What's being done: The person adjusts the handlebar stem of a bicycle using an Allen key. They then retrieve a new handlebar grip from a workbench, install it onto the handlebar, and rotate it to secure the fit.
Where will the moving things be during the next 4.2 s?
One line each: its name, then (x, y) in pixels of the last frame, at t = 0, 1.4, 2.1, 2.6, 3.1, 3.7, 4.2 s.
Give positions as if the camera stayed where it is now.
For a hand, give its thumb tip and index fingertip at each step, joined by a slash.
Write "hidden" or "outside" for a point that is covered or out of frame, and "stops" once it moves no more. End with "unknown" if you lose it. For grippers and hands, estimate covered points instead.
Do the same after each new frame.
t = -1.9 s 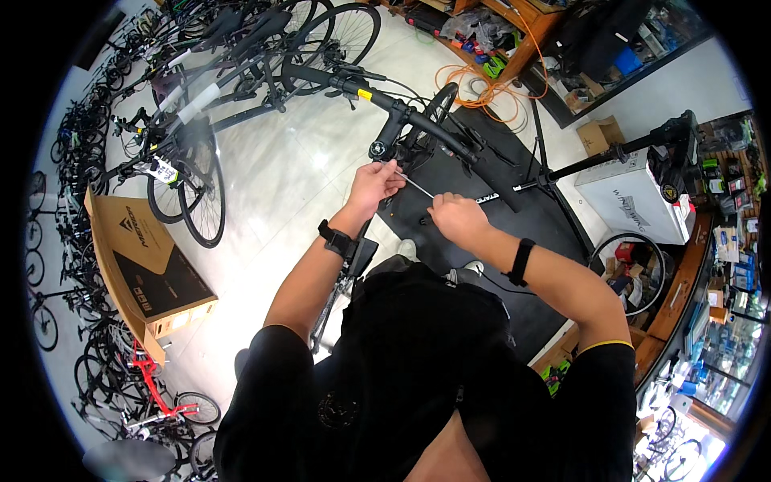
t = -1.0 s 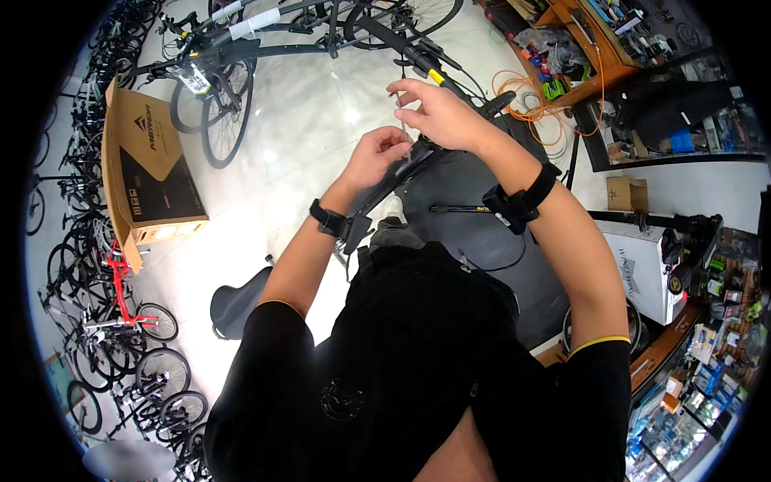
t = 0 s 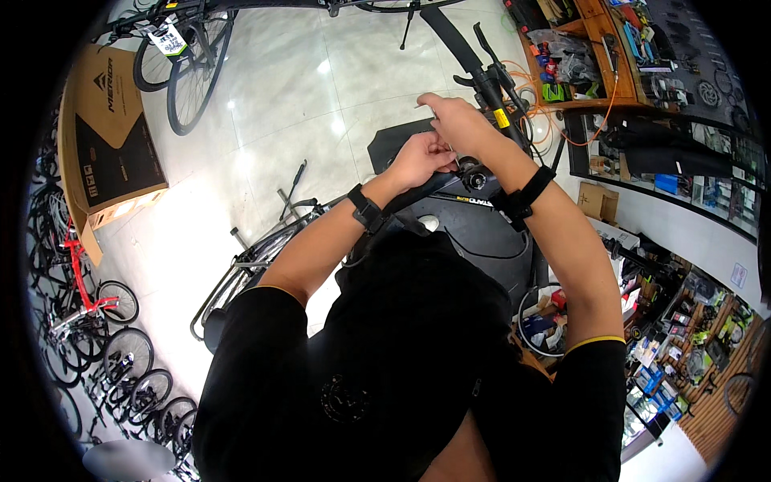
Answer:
silver Allen key: (447, 142) (427, 143) (420, 115) (421, 119) (416, 121) (391, 132) (575, 334)
left hand: (453, 154)/(457, 150) (411, 100)/(416, 112) (421, 101)/(417, 107) (423, 101)/(426, 108) (419, 99)/(423, 106) (406, 142)/(414, 148) (494, 244)/(488, 246)
right hand: (435, 120)/(427, 102) (409, 109)/(409, 119) (425, 141)/(423, 134) (431, 144)/(427, 137) (423, 145)/(424, 143) (428, 178)/(427, 176) (576, 348)/(574, 342)

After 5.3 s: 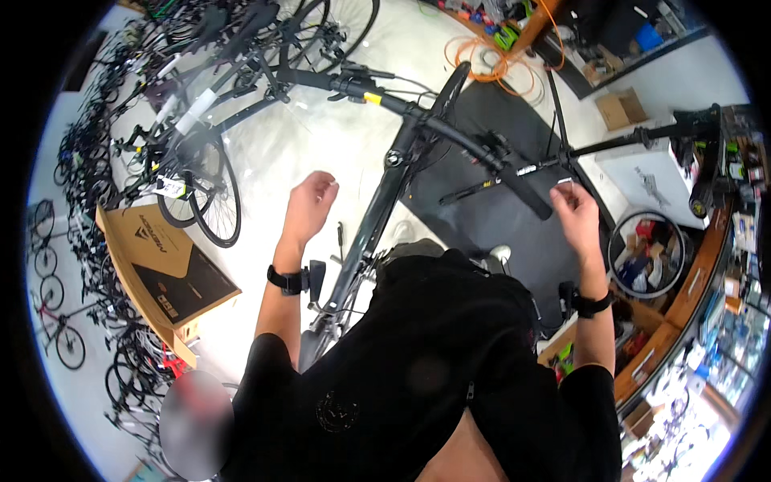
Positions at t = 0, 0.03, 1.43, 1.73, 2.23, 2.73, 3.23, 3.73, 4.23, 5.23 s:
silver Allen key: (566, 183) (563, 183) (562, 193) (562, 192) (560, 184) (562, 194) (542, 204) (543, 213) (493, 172) (500, 93)
black flat-handlebar bicycle: (367, 235) (367, 235) (367, 235) (369, 221) (373, 218) (373, 219) (375, 206) (380, 198) (337, 177) (301, 175)
left hand: (335, 185)/(331, 180) (333, 194)/(329, 187) (356, 234)/(359, 218) (364, 240)/(368, 223) (376, 244)/(377, 229) (381, 197)/(376, 183) (405, 146)/(398, 139) (414, 155)/(409, 152) (354, 130)/(354, 130) (299, 116)/(299, 117)
right hand: (553, 193)/(556, 193) (550, 193)/(555, 193) (547, 194)/(558, 210) (547, 191)/(560, 207) (549, 185)/(562, 201) (544, 200)/(551, 201) (538, 223)/(537, 208) (534, 231)/(538, 217) (490, 194)/(495, 179) (496, 94)/(501, 102)

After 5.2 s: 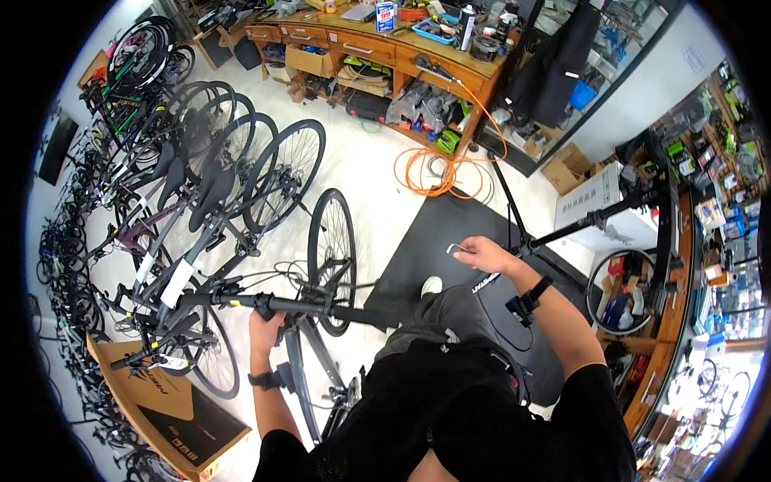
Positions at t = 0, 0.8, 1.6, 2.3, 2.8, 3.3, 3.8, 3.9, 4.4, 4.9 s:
silver Allen key: (458, 248) (443, 103) hidden hidden hidden (435, 120) (476, 252) (489, 252) (515, 344) (564, 403)
black flat-handlebar bicycle: (296, 355) (310, 384) stops
left hand: (282, 311)/(282, 311) (391, 377)/(390, 376) (346, 200)/(346, 205) (326, 102)/(325, 107) (382, 62)/(381, 65) (401, 82)/(400, 85) (438, 132)/(437, 133) (445, 127)/(443, 127) (503, 185)/(500, 185) (522, 240)/(519, 239)
right hand: (455, 254)/(460, 255) (436, 120)/(437, 121) (439, 59)/(441, 61) (431, 69)/(432, 71) (430, 65)/(435, 69) (422, 140)/(426, 148) (467, 255)/(465, 259) (487, 258)/(484, 260) (510, 358)/(507, 356) (566, 418)/(561, 414)

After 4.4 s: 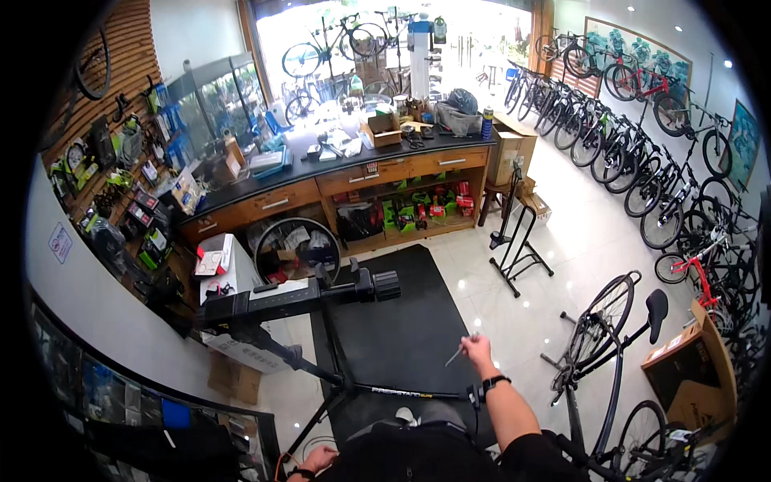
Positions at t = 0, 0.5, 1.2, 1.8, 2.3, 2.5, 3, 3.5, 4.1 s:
silver Allen key: (459, 352) (452, 266) (424, 175) (396, 156) (388, 150) (385, 147) (377, 140) (377, 140) hidden
left hand: (338, 456)/(336, 457) (364, 408)/(365, 410) (394, 333)/(393, 335) (314, 239)/(312, 241) (316, 157)/(313, 156) (312, 155)/(308, 153) (294, 170)/(284, 167) (301, 175)/(290, 173) (308, 172)/(297, 168)
right hand: (462, 341)/(463, 344) (456, 251)/(455, 257) (423, 174)/(419, 176) (398, 159)/(399, 160) (407, 172)/(408, 170) (408, 165)/(409, 167) (382, 165)/(385, 165) (347, 152)/(346, 152) (302, 163)/(302, 162)

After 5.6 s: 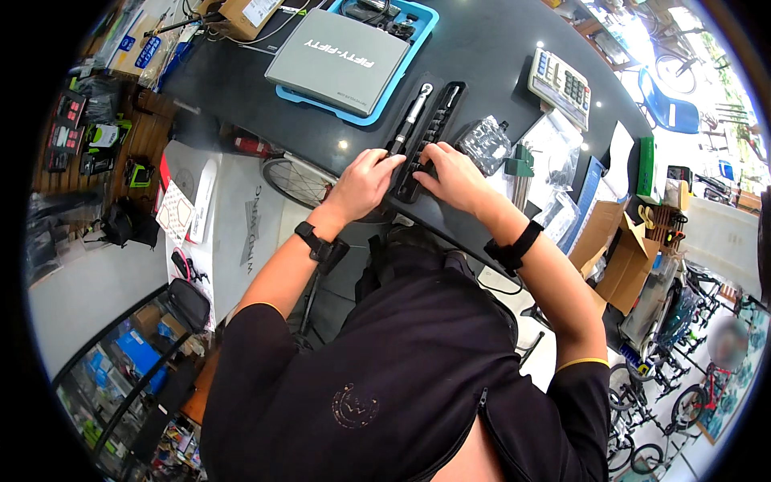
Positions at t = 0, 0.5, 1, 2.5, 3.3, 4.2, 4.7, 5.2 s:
long black tool case with blue label: (422, 136) (416, 114) (424, 138) (434, 128) (425, 136) (431, 130) (434, 117) (429, 119)
silver and black torque wrench: (410, 120) (435, 117) (473, 154) (457, 169) (456, 172) (459, 170) (455, 167) (503, 186)
left hand: (390, 171)/(402, 155) (425, 185)/(427, 169) (414, 190)/(411, 163) (431, 151)/(434, 127) (423, 176)/(430, 159) (436, 134)/(441, 121) (447, 130)/(451, 123) (445, 125)/(449, 122)
right hand: (418, 176)/(429, 162) (450, 110)/(418, 134) (447, 151)/(452, 152) (429, 173)/(447, 177) (436, 170)/(438, 176) (435, 170)/(440, 175) (429, 168)/(436, 172) (529, 164)/(487, 169)

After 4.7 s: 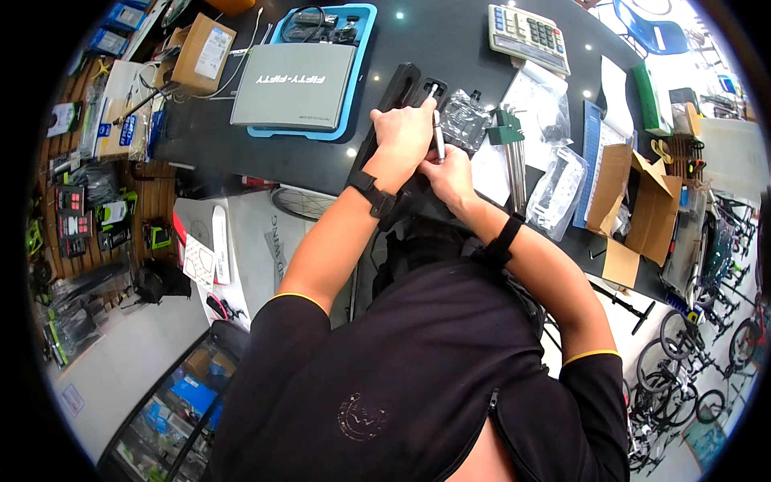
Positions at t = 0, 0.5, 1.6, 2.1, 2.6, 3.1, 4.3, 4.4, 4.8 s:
long black tool case with blue label: (406, 108) (401, 112) (382, 119) (382, 119) hidden hidden hidden hidden hidden
silver and black torque wrench: (441, 152) (485, 160) (556, 208) (610, 363) (580, 433) (562, 448) outside outside outside
small silver hex bit socket: hidden hidden (423, 114) (617, 335) (591, 422) (580, 442) hidden hidden hidden
left hand: (423, 117)/(425, 109) (418, 113)/(421, 109) (414, 106)/(419, 105) (617, 333)/(622, 326) (592, 421)/(594, 418) (580, 439)/(583, 438) outside outside outside
right hand: (416, 160)/(425, 162) (507, 128)/(462, 147) (549, 211)/(548, 206) (629, 352)/(615, 345) (588, 436)/(577, 430) (575, 450)/(567, 444) outside outside outside

